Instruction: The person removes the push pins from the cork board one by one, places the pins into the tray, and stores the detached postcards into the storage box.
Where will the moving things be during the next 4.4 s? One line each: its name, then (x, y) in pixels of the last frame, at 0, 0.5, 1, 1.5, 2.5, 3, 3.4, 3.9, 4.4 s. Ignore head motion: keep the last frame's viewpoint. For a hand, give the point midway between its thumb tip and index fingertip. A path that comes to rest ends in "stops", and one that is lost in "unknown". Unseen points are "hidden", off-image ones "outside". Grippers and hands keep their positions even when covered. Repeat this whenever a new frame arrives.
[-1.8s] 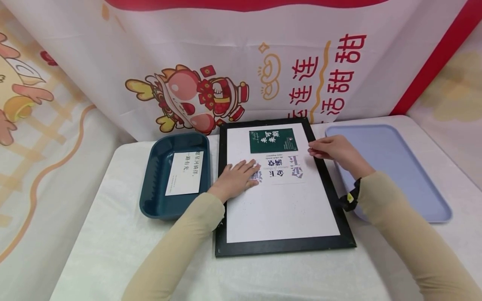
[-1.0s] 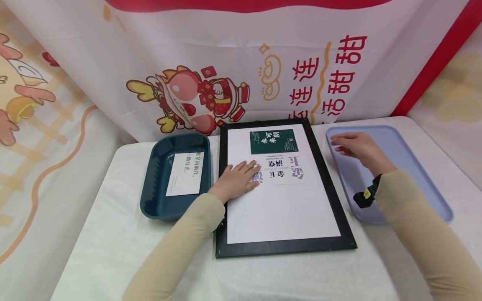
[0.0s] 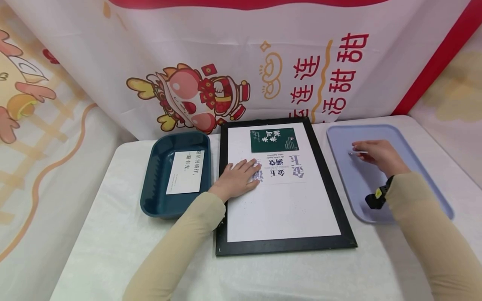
right hand: (349, 145) (349, 152) (348, 155) (347, 155) (338, 147) (323, 147) (317, 149) (312, 153) (310, 155)

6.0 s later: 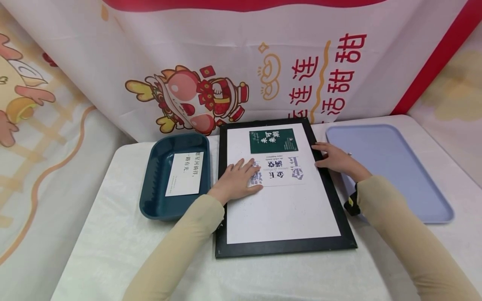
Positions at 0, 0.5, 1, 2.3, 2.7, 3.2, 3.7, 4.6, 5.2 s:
white postcard with blue patterns: (276, 170) (276, 173) (276, 174) (275, 172) (274, 172) (271, 168) (271, 161) (217, 147) (189, 154)
left hand: (258, 176) (257, 177) (257, 178) (256, 178) (257, 176) (255, 173) (255, 168) (208, 158) (180, 165)

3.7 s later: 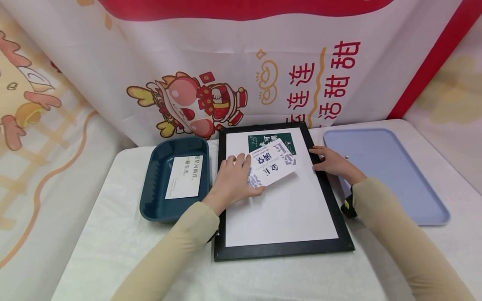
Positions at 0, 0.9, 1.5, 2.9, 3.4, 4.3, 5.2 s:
white postcard with blue patterns: (270, 164) (217, 150) (189, 157) (187, 173) (189, 173) (185, 176) (185, 176)
left hand: (253, 171) (208, 161) (180, 168) (181, 187) (186, 169) (240, 152) (255, 159)

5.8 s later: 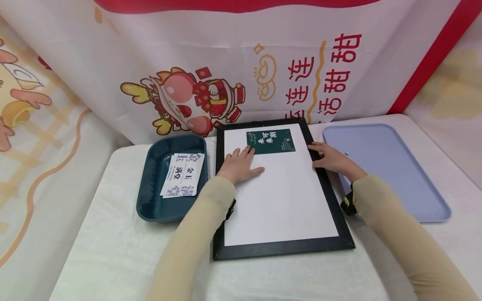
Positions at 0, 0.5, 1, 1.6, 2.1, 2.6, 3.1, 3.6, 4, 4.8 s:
right hand: (305, 154) (303, 145) (292, 139) (287, 140) stops

